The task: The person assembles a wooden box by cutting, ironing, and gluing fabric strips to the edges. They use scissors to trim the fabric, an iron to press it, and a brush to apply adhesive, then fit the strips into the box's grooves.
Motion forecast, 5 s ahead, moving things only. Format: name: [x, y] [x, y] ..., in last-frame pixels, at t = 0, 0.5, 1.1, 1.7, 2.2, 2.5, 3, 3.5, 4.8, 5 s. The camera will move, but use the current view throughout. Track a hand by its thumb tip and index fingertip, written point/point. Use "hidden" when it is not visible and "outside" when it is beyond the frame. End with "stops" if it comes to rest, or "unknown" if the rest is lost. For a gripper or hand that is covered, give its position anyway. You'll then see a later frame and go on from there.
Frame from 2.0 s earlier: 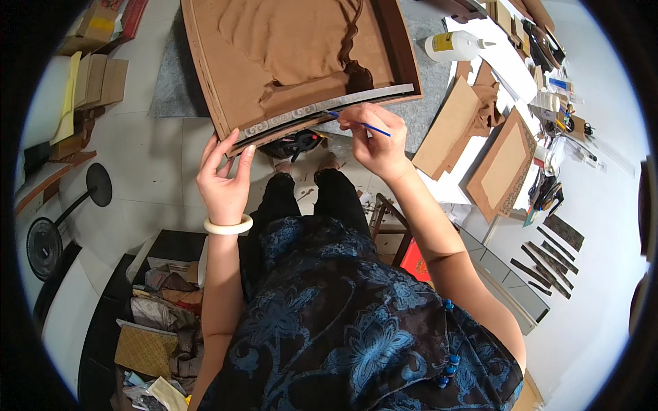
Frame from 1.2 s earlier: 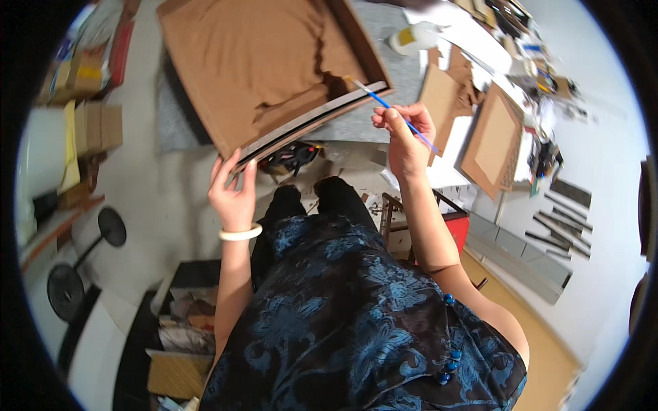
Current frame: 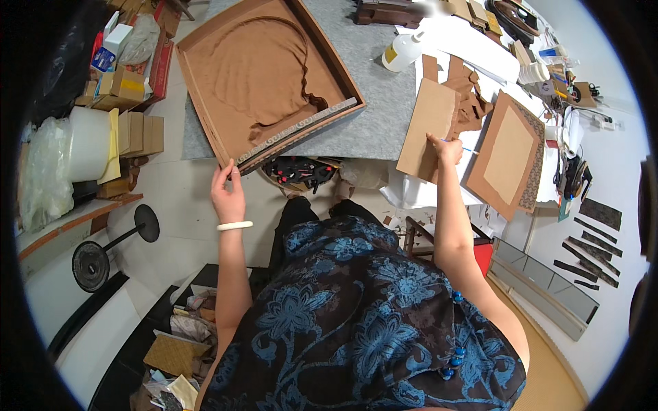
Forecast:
blue paintbrush: [454, 145] [472, 173] [455, 199] [454, 196] [453, 195] [450, 193] [448, 193] stops
wide cardboard panel with brown fabric edge: [428, 127] [447, 145] [433, 162] [430, 159] [430, 158] [425, 157] [423, 159] [421, 156] stops
left hand: [236, 171]/[233, 162] [334, 111]/[328, 108] [337, 112]/[336, 110] [331, 106]/[321, 106] [339, 107]/[333, 105] [343, 108]/[340, 106] [336, 113]/[338, 108] stops
right hand: [429, 137]/[451, 144] [464, 155]/[463, 159] [449, 184]/[446, 185] [448, 180]/[445, 181] [446, 179]/[444, 180] [443, 177]/[442, 178] [439, 179]/[437, 181] stops

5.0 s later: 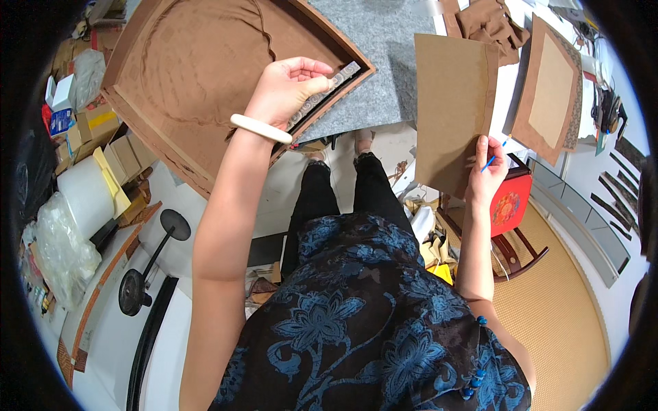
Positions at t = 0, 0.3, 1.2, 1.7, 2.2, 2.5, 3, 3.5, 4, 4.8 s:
blue paintbrush: [495, 156] [506, 157] [282, 72] [262, 112] [265, 117] [289, 112] [293, 113] [401, 63] [396, 62] [382, 74]
wide cardboard panel with brown fabric edge: [455, 111] [466, 106] [226, 169] [243, 182] [250, 176] [261, 168] [277, 155] [290, 136] [293, 134] [277, 158]
left hand: [328, 82]/[328, 73] [302, 74]/[308, 67] [182, 231]/[190, 230] [178, 232]/[193, 229] [188, 226]/[201, 222] [212, 216]/[220, 213] [225, 202]/[227, 204] [227, 197]/[216, 188] [235, 185]/[222, 185] [214, 211]/[212, 200]
right hand: [483, 137]/[480, 138] [494, 136]/[491, 135] [261, 133]/[259, 111] [265, 161]/[260, 149] [268, 161]/[268, 148] [287, 154]/[288, 141] [290, 155]/[286, 139] [361, 60]/[371, 44] [355, 63]/[369, 47] [332, 79]/[337, 69]

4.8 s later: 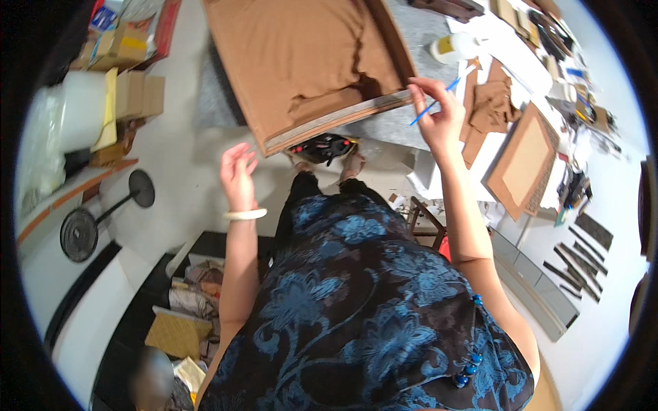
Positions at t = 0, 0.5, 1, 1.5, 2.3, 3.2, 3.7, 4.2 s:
blue paintbrush: [440, 97] [279, 117] [274, 116] [276, 113] [415, 96] [422, 94] [433, 98] [368, 107]
wide cardboard panel with brown fabric edge: [339, 124] [350, 117] [362, 112] [360, 114] [326, 120] [358, 119] [355, 121] [336, 122]
left hand: [243, 154]/[243, 145] [279, 145]/[267, 139] [280, 139]/[270, 135] [285, 145]/[269, 136] [256, 167]/[249, 158] [289, 135]/[284, 135] [295, 132]/[288, 134] [242, 140]/[238, 125]
right hand: [412, 87]/[415, 83] [276, 142]/[273, 138] [277, 140]/[272, 136] [280, 139]/[273, 137] [413, 86]/[398, 75] [420, 100]/[427, 101] [423, 99]/[427, 100] [354, 97]/[347, 89]

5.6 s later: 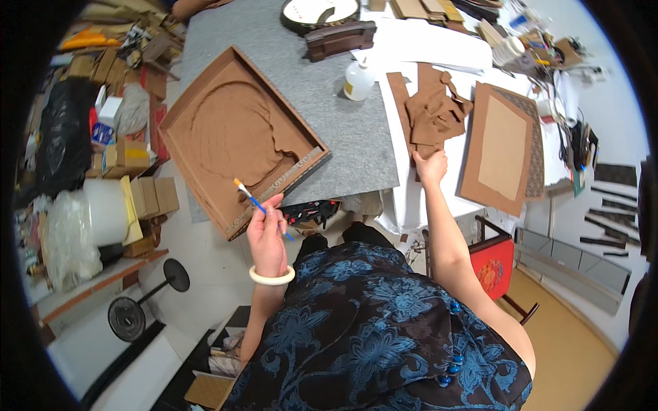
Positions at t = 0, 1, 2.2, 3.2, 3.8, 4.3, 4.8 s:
blue paintbrush: [262, 209] [209, 234] [215, 153] [282, 68] [212, 66] [166, 160] [160, 256]
long narrow fabric-covered board: [405, 118] [375, 76] [321, 82] [304, 74] [266, 36] [247, 32] [236, 134]
left hand: [269, 206]/[278, 198] [224, 219]/[226, 233] [230, 147]/[239, 149] [293, 63]/[287, 73] [246, 46]/[239, 38] [217, 143]/[188, 99] [230, 261]/[200, 216]
right hand: [415, 154]/[436, 154] [382, 164]/[388, 145] [326, 113]/[329, 105] [326, 115]/[328, 108] [320, 114]/[311, 98] [251, 125]/[255, 42] unknown

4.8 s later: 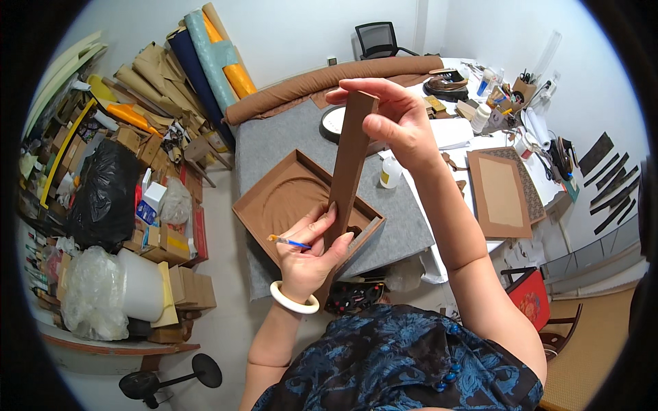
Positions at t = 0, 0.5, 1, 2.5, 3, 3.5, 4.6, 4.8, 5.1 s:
blue paintbrush: [295, 244] [309, 268] [320, 268] [208, 222] [201, 230] [201, 219] [282, 187] [287, 188] [295, 189]
long narrow fabric-covered board: [347, 180] [370, 186] [376, 195] [304, 213] [291, 223] [294, 227] [332, 213] [333, 213] [343, 217]
left hand: [348, 241]/[337, 210] [339, 242]/[338, 217] [339, 241]/[340, 218] [238, 193]/[224, 191] [229, 201]/[216, 201] [208, 197]/[223, 204] [303, 169]/[311, 172] [312, 171]/[317, 173] [322, 175]/[327, 177]
right hand: [360, 124]/[344, 84] [449, 108]/[389, 96] [445, 143]/[400, 128] [394, 252]/[397, 248] [389, 248]/[387, 242] [383, 252]/[380, 245] [339, 190]/[331, 173] [344, 225]/[332, 199] [363, 214]/[349, 197]

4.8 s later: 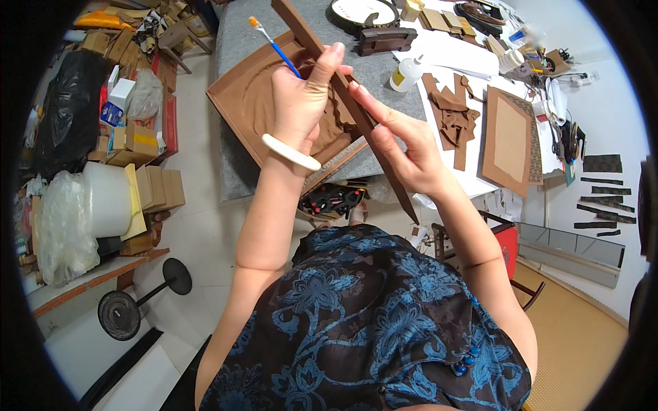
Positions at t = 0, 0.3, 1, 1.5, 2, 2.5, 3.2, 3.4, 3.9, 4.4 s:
blue paintbrush: [288, 63] [301, 65] [301, 64] [352, 58] [515, 85] [536, 92] [569, 100] [569, 100] [570, 102] [574, 97]
long narrow fabric-covered board: [355, 108] [368, 116] [373, 129] [407, 132] [516, 128] [541, 133] [573, 130] [574, 126] [574, 128] [575, 116]
large black scissors: hidden hidden hidden [552, 137] [552, 137] [554, 145] [575, 154] stops
left hand: [334, 43]/[337, 50] [349, 52]/[349, 57] [339, 59]/[353, 63] [383, 50]/[380, 54] [521, 84]/[509, 82] [541, 93]/[533, 95] [577, 98]/[568, 96] [577, 97]/[569, 95] [578, 97]/[569, 96] [584, 104]/[570, 87]
right hand: [371, 130]/[358, 88] [402, 121]/[379, 91] [422, 141]/[422, 133] [503, 160]/[505, 160] [552, 152]/[552, 149] [552, 157]/[555, 157] [569, 176]/[576, 164] [569, 173]/[576, 161] [570, 172]/[576, 159] [566, 169]/[569, 161]

